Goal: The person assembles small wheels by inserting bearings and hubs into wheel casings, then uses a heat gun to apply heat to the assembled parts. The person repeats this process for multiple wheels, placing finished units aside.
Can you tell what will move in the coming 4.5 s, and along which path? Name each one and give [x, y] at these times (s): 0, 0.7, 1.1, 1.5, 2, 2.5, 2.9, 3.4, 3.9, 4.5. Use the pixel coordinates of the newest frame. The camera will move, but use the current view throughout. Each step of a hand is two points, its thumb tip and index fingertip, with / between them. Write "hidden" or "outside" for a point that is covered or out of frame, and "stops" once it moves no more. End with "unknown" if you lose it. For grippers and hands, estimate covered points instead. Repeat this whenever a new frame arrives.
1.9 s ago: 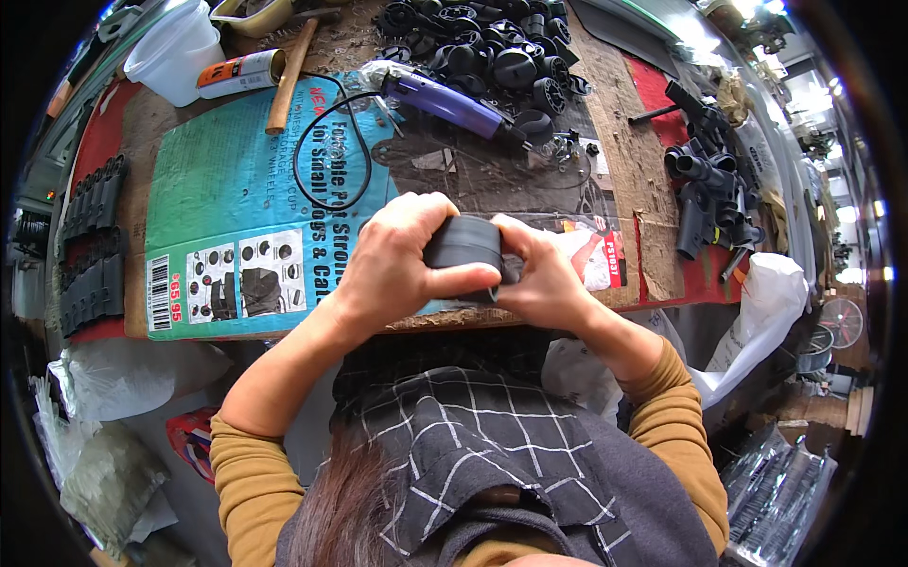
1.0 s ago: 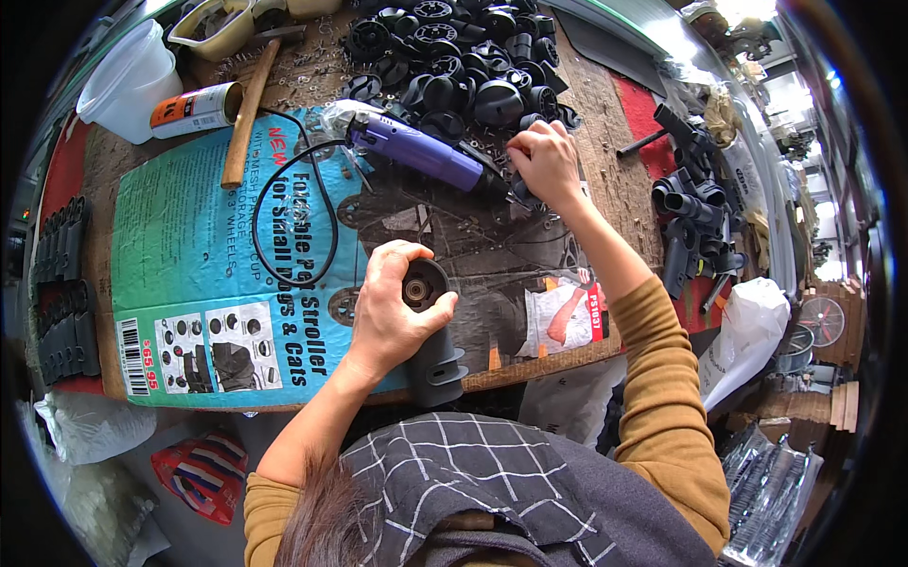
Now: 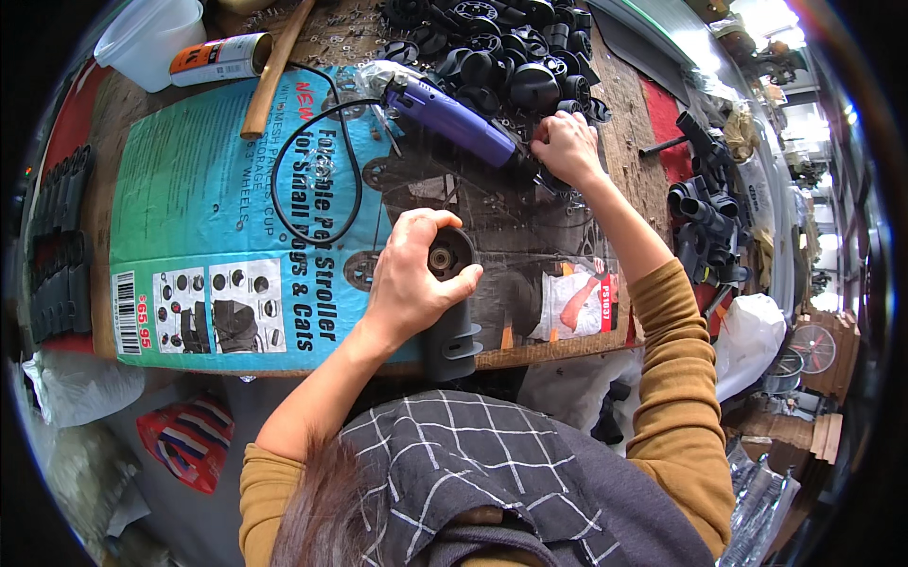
purple electric screwdriver: [451, 120] [451, 120] [451, 120] [451, 120] [457, 93] [648, 194] [651, 232] [619, 295] [598, 339] [573, 323]
left hand: [473, 270]/[453, 222] [473, 270]/[442, 213] [476, 262]/[441, 218] [468, 256]/[453, 229] [468, 252]/[463, 240] [467, 253]/[464, 239] [469, 253]/[464, 241] [472, 258]/[457, 242] [472, 262]/[462, 246] [476, 267]/[460, 245]
right hand: [534, 144]/[541, 140] [474, 237]/[483, 235] [525, 143]/[528, 139] [482, 229]/[489, 222] [470, 138]/[480, 87] [666, 175]/[645, 133] [704, 227]/[584, 186] [635, 304]/[593, 171] [606, 349]/[594, 174] [571, 324]/[568, 167]

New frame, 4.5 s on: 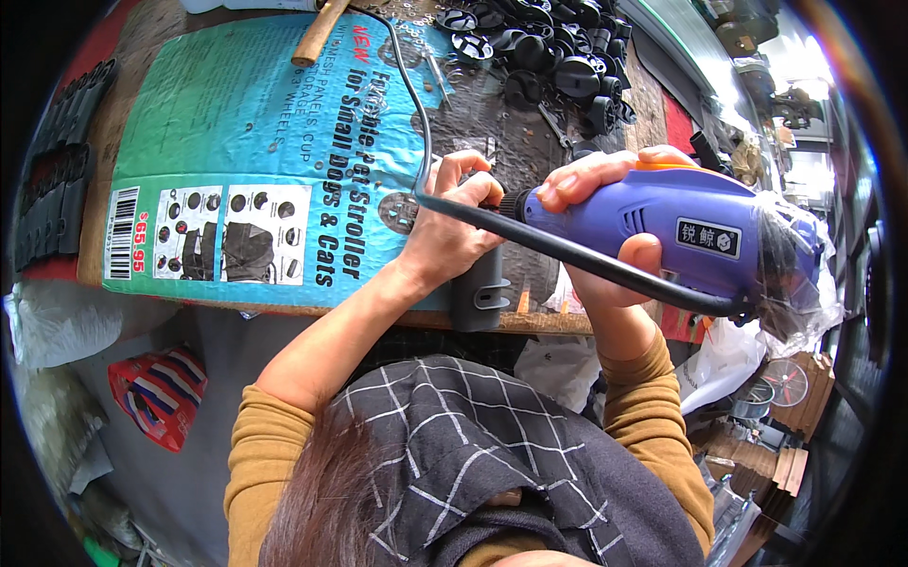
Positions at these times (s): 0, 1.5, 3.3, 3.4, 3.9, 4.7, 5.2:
purple electric screwdriver: [667, 234] [539, 140] stops
left hand: [504, 229]/[494, 205] [501, 237]/[486, 168] [511, 237]/[498, 173] [508, 235]/[497, 168] [495, 246]/[496, 173] [484, 237]/[490, 173] [510, 222]/[491, 179]
right hand: [650, 247]/[638, 135] [490, 247]/[495, 215] [499, 137]/[498, 138] [489, 133]/[490, 132] [511, 166]/[515, 165] [477, 256]/[482, 215] [510, 223]/[514, 210]

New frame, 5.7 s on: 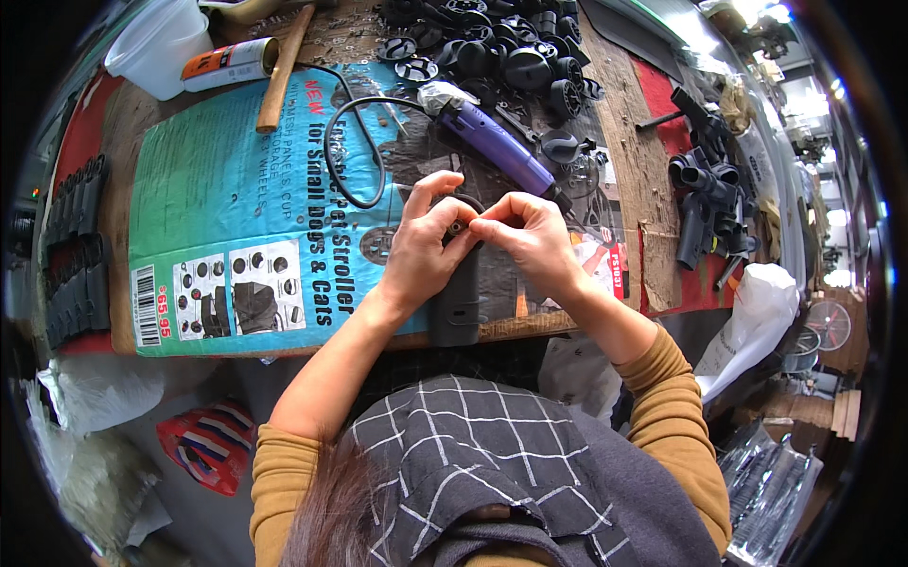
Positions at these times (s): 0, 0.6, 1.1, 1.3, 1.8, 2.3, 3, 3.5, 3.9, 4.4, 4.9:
black plastic joint housing with round hub: [455, 275] [461, 277] [460, 279] [461, 279] [461, 281] [462, 281] [463, 279] [452, 261] [630, 132] [663, 146] [663, 146]
purple electric screwdriver: [495, 146] [600, 143] [642, 188] [640, 187] [614, 232] [587, 235] [587, 154] [422, 108] [445, 118] stops
left hand: [480, 232]/[472, 217] [481, 230]/[477, 217] [485, 231]/[481, 216] [485, 232]/[482, 217] [484, 233]/[471, 216] [475, 229]/[473, 189] [478, 224]/[473, 190] [427, 203]/[440, 187] [501, 156]/[484, 121] [197, 250]/[211, 245] [119, 270]/[100, 276]
right hand: [476, 217]/[483, 219] [556, 157]/[597, 122] [718, 212]/[642, 126] [697, 200]/[642, 123] [636, 263]/[600, 136] [566, 270]/[563, 139] [572, 183]/[527, 100] [426, 139]/[445, 95] [623, 132]/[641, 129] [465, 85]/[467, 82] [476, 63]/[481, 63]

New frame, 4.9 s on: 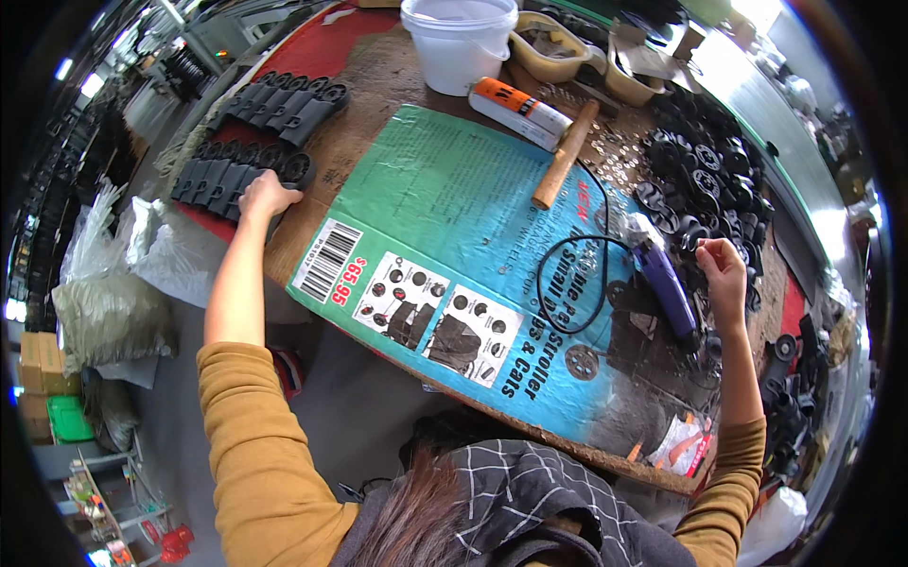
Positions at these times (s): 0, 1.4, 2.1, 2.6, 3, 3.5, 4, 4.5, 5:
black plastic joint housing with round hub: [282, 190] [619, 399] [622, 411] [615, 401] [610, 408] [609, 409] [649, 433] [644, 427] [631, 383]
black round plastic joint cap: hidden hidden [684, 351] [671, 376] [632, 360] [627, 358] [668, 403] [658, 406] hidden
left hand: [298, 196]/[272, 185] [617, 395]/[619, 327] [677, 372]/[679, 323] [615, 402]/[619, 328] [617, 394]/[618, 332] [622, 373]/[609, 352] [671, 416]/[672, 374] [663, 432]/[649, 385] [649, 381]/[641, 344]
right hand: [699, 247]/[701, 248] [637, 373]/[648, 342] [701, 352]/[707, 327] [668, 390]/[683, 376] [639, 375]/[643, 347] [626, 380]/[635, 357] [641, 434]/[661, 381] [633, 429]/[653, 406] [626, 394]/[633, 386]

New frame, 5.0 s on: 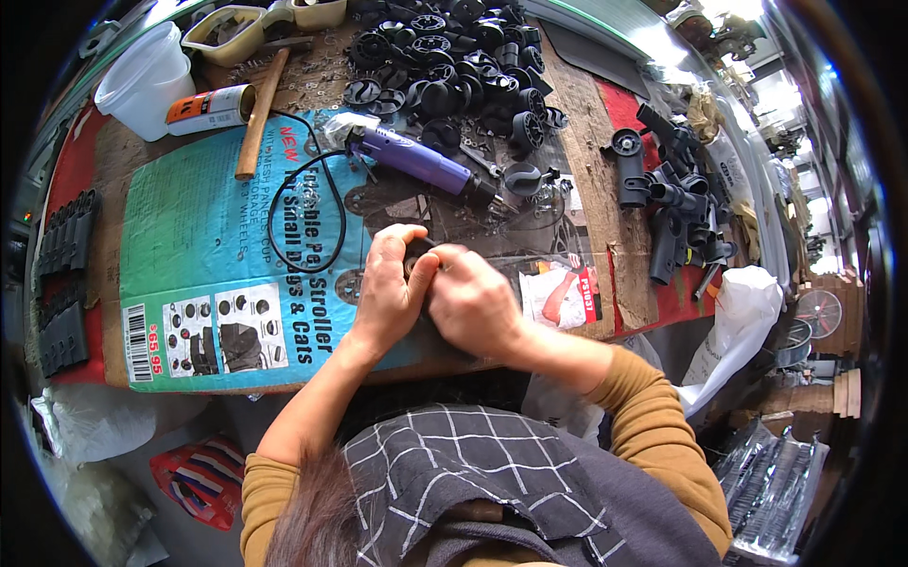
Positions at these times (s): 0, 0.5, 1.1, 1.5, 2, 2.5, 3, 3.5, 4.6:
purple electric screwdriver: [414, 160] [414, 160] [414, 160] [414, 160] [414, 160] [414, 160] [502, 119] [590, 213] [554, 258]
black plastic joint housing with round hub: [421, 276] [437, 312] [437, 313] [435, 313] [435, 308] [434, 312] stops
left hand: [443, 262]/[419, 232] [452, 289]/[435, 248] [460, 285]/[420, 240] [456, 280]/[418, 238] [464, 274]/[427, 236] [453, 268]/[443, 258] [457, 267]/[447, 260] [456, 267]/[446, 259] [458, 274]/[439, 260]
right hand: [435, 289]/[439, 276] [480, 144]/[483, 141] [445, 238]/[450, 235] [444, 259]/[446, 257] [481, 127]/[487, 124] [447, 248]/[457, 242] [463, 164]/[507, 114] [647, 212]/[558, 187] [542, 283]/[532, 175]

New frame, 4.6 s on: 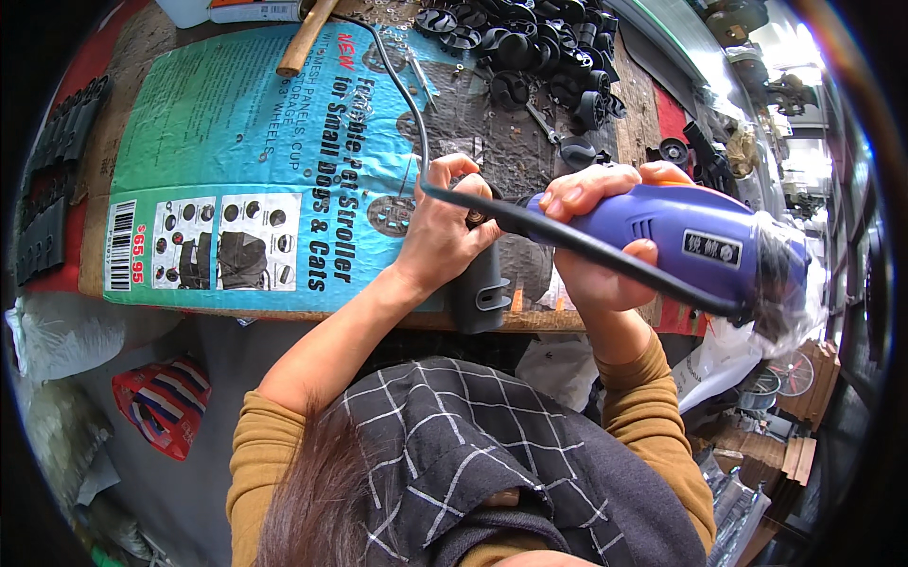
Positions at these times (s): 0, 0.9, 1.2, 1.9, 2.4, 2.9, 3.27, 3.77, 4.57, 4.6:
purple electric screwdriver: [667, 238] [632, 199] [653, 102] [450, 68] stops
black plastic joint housing with round hub: [477, 266] [474, 261] [473, 259] [632, 139] hidden hidden hidden [697, 176] stops
black plastic joint housing with round hub: [91, 118] [91, 118] [91, 118] [91, 118] [91, 118] [91, 118] [93, 123] [400, 204] [435, 239] [435, 239]
small metal coil spring: hidden hidden hidden hidden hidden hidden hidden [500, 146] [481, 204] [489, 202]
left hand: [499, 228]/[484, 209] [494, 226]/[484, 181] [503, 219]/[483, 179] [572, 135]/[565, 118] [403, 139]/[398, 133] [144, 144]/[136, 140] [101, 124]/[78, 134] [404, 255]/[361, 168] [455, 194]/[460, 184] [451, 187]/[454, 179]
right hand: [652, 258]/[642, 153] [614, 227]/[586, 118] [631, 75]/[606, 43] [620, 155]/[637, 141] [644, 154]/[649, 153] [608, 179]/[618, 191] [626, 188]/[637, 187] [505, 127]/[514, 135] [494, 201]/[502, 213] [493, 206]/[502, 215]

